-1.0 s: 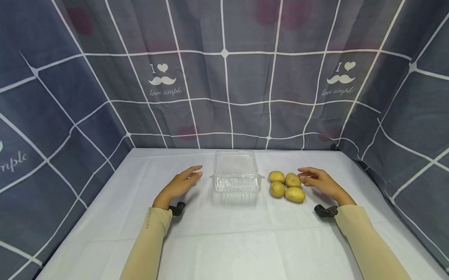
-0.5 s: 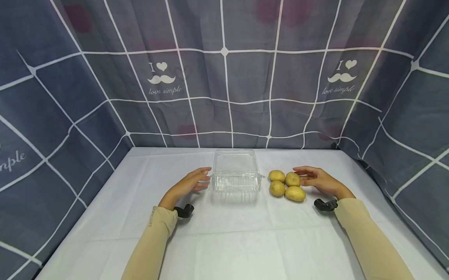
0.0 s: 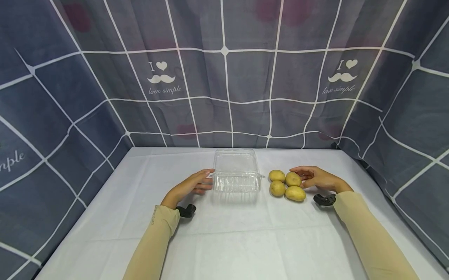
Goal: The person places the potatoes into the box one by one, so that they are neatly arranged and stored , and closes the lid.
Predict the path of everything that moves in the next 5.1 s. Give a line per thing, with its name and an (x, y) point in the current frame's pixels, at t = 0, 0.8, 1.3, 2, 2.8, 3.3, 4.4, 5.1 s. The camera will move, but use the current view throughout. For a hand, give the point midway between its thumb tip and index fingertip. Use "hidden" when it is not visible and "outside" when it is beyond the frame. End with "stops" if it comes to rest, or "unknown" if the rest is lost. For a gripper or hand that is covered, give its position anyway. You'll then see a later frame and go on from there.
round yellow potato: (293, 180) (293, 180) (294, 179) (297, 177) (297, 171) (293, 171) (281, 172) (270, 174)
left hand: (209, 172) (213, 172) (213, 175) (215, 182) stops
right hand: (294, 180) (294, 181) (294, 180) (298, 177) (298, 172) (294, 172) (283, 172) (271, 174)

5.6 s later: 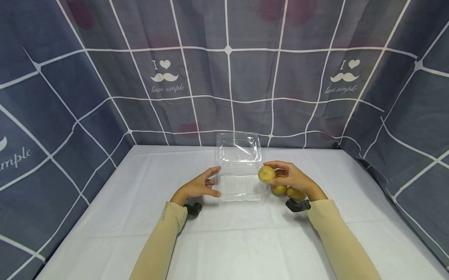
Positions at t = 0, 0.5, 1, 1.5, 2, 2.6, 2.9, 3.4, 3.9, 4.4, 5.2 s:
round yellow potato: (267, 174) (257, 175) (250, 176) (243, 178) (238, 180) (233, 182) (231, 183) (228, 186) stops
right hand: (266, 175) (257, 176) (251, 177) (243, 179) (237, 179) (232, 181) (230, 184) stops

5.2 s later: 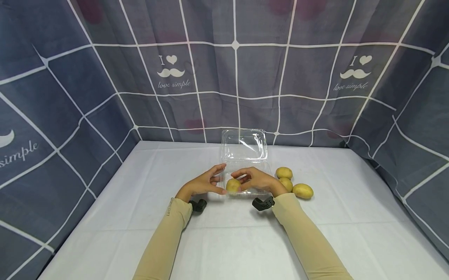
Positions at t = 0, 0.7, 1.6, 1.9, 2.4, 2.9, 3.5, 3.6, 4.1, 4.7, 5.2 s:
right hand: (233, 184) (238, 172) (247, 174) (252, 174) (258, 175) (268, 174) (282, 170) (283, 169) (290, 169) (299, 171) (304, 178)

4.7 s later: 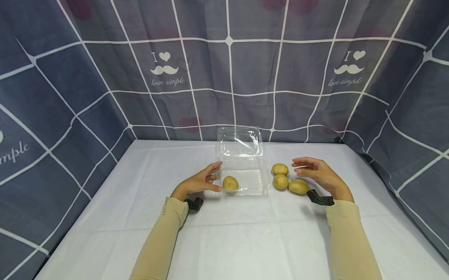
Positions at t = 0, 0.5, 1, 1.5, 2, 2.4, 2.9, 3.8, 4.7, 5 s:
oval yellow potato: (299, 187) (299, 187) (299, 187) (299, 186) (299, 187) (300, 186) (300, 183) (297, 174) (290, 170) (286, 170)
right hand: (295, 167) (299, 174) (300, 181) (299, 186) (298, 187) (299, 187) (300, 184) (297, 174) (291, 169) (287, 169)

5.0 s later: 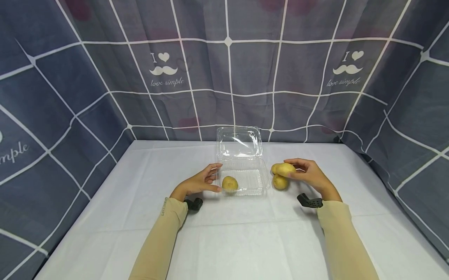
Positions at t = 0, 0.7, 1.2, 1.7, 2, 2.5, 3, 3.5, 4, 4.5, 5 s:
oval yellow potato: (286, 170) (279, 170) (274, 171) (269, 171) (267, 172) (261, 171) (257, 169) (251, 167) (245, 166) (239, 166) (235, 168)
right hand: (287, 169) (280, 169) (275, 170) (270, 172) (266, 172) (261, 172) (257, 168) (250, 166) (244, 166) (238, 166) (234, 169)

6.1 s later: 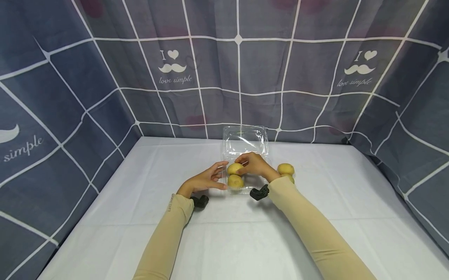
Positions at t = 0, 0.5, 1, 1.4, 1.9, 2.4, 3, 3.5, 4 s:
right hand: (234, 169) (234, 169) (235, 169) (237, 167) (240, 166) (244, 167) (250, 164) (258, 165) (264, 168)

